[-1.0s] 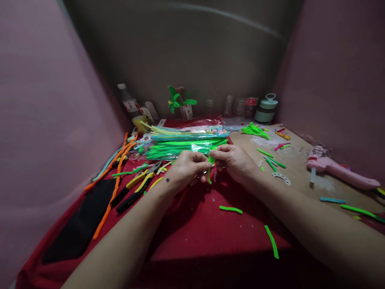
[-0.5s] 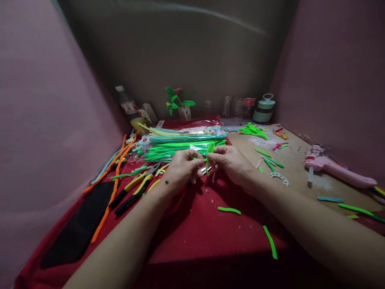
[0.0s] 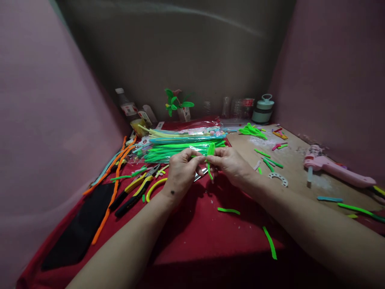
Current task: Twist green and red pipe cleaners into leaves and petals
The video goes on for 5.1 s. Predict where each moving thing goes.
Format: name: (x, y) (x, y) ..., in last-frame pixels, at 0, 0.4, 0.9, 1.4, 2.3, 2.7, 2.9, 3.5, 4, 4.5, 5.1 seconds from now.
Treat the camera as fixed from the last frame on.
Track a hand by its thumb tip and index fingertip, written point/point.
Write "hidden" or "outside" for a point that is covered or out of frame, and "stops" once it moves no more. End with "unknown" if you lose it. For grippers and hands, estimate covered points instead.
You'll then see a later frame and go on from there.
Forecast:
green pipe cleaner leaf: (211, 152) (213, 150) (218, 145) (216, 146) (201, 159) (200, 155) (198, 154) (201, 153) (198, 152) (200, 154) (201, 155)
left hand: (205, 158)/(202, 161) (208, 156)/(204, 158) (214, 158)/(211, 164) (210, 170)/(204, 173) (200, 152)/(197, 155) (204, 159)/(198, 166) (202, 157)/(195, 164) (206, 160)/(201, 165) (206, 157)/(196, 163) (206, 157)/(202, 160) (204, 159)/(200, 166)
right hand: (204, 159)/(212, 163) (205, 155)/(212, 160) (209, 148)/(217, 155) (210, 151)/(216, 158) (202, 164)/(208, 170) (203, 162)/(208, 169) (204, 162)/(205, 164) (206, 163)/(208, 163) (203, 162)/(204, 165) (204, 164)/(208, 168) (206, 166)/(210, 170)

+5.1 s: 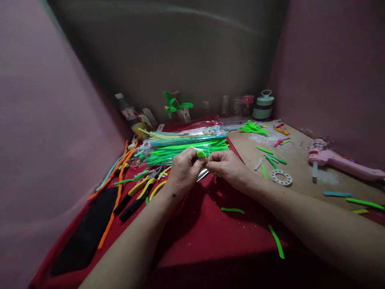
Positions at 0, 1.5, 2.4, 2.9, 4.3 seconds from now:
green pipe cleaner leaf: (202, 155) (205, 160) (209, 151) (218, 141) (202, 162)
left hand: (205, 159)/(201, 165) (204, 153)/(203, 158) (212, 161)/(206, 166) (205, 155)/(202, 159) (204, 153)/(199, 158)
right hand: (207, 166)/(212, 170) (207, 169)/(212, 172) (208, 158)/(215, 163) (214, 147)/(219, 148) (200, 169)/(210, 172)

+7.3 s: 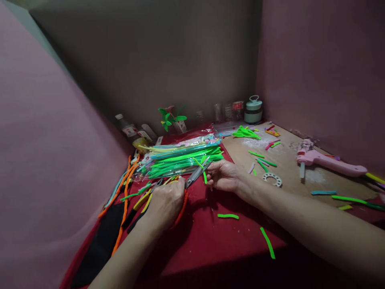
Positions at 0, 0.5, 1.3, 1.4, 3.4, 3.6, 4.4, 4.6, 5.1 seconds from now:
green pipe cleaner leaf: hidden (210, 151) (198, 170) (199, 171) hidden hidden (248, 131) (248, 131) hidden
orange-handled scissors: (187, 184) (180, 187) (196, 186) stops
left hand: (178, 188)/(180, 187) (172, 192)/(173, 192) (201, 166)/(201, 167) (201, 165)/(201, 168) (204, 175)/(206, 179) stops

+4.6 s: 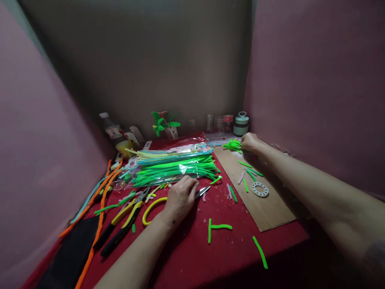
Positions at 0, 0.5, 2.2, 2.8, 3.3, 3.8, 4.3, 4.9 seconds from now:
left hand: (197, 184)/(199, 189) (197, 184)/(199, 188) (195, 196)/(193, 193) (180, 178)/(177, 164) (181, 150)/(173, 144) (182, 152)/(174, 146) (183, 153)/(178, 145) (183, 153)/(178, 146)

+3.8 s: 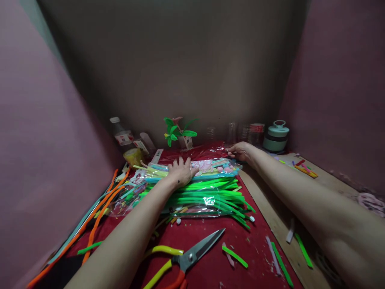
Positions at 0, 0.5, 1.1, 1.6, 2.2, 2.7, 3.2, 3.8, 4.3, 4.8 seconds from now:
red pipe cleaner: hidden hidden hidden (214, 150) (222, 150) (244, 144) (287, 76) (196, 175) (194, 183) (196, 183)
red pipe cleaner: hidden hidden hidden (214, 151) (222, 151) (244, 145) (285, 80) (196, 177) (194, 185) (191, 180)
left hand: (198, 167)/(189, 158) (199, 168)/(193, 157) (199, 168)/(193, 157) (199, 169)/(193, 159) (199, 170)/(194, 160) (198, 169)/(193, 159) (199, 165)/(194, 156) (185, 175)/(187, 179) (188, 177)/(189, 180) (185, 172)/(180, 181)
right hand: (225, 151)/(224, 150) (221, 157)/(227, 155) (224, 160)/(227, 159) (225, 156)/(226, 155) (237, 146)/(235, 145) (273, 133)/(269, 133) outside (239, 178)/(238, 182) (234, 190)/(227, 189) (241, 188)/(231, 186)

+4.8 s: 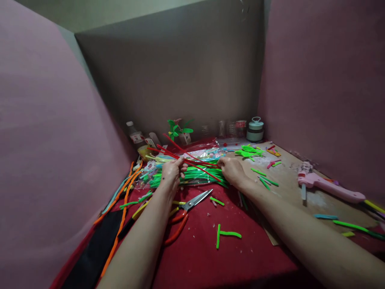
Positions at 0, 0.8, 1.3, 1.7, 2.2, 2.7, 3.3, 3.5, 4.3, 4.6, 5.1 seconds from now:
red pipe cleaner: (192, 164) (216, 161) (212, 168) (200, 167) (196, 169) (198, 168) (195, 165) (196, 164) (190, 162) (194, 164) (191, 166)
red pipe cleaner: (188, 161) (204, 157) stops
left hand: (185, 156)/(181, 162) (190, 156)/(186, 161) (189, 159)/(189, 161) (193, 157)/(193, 155) (195, 158)/(196, 163) (199, 160)/(203, 167) (199, 160)/(200, 165) (207, 167)/(204, 170) (202, 168)/(197, 176) (205, 172)/(202, 178) (203, 172)/(199, 179)
right hand: (224, 166)/(218, 166) (211, 161)/(210, 161) (210, 164)/(209, 166) (206, 179)/(201, 180) (203, 179)/(197, 178) (202, 175)/(203, 180) (206, 175)/(206, 177) (206, 174)/(208, 177) (209, 168)/(207, 173) (203, 182)/(198, 182) (200, 185)/(202, 189)

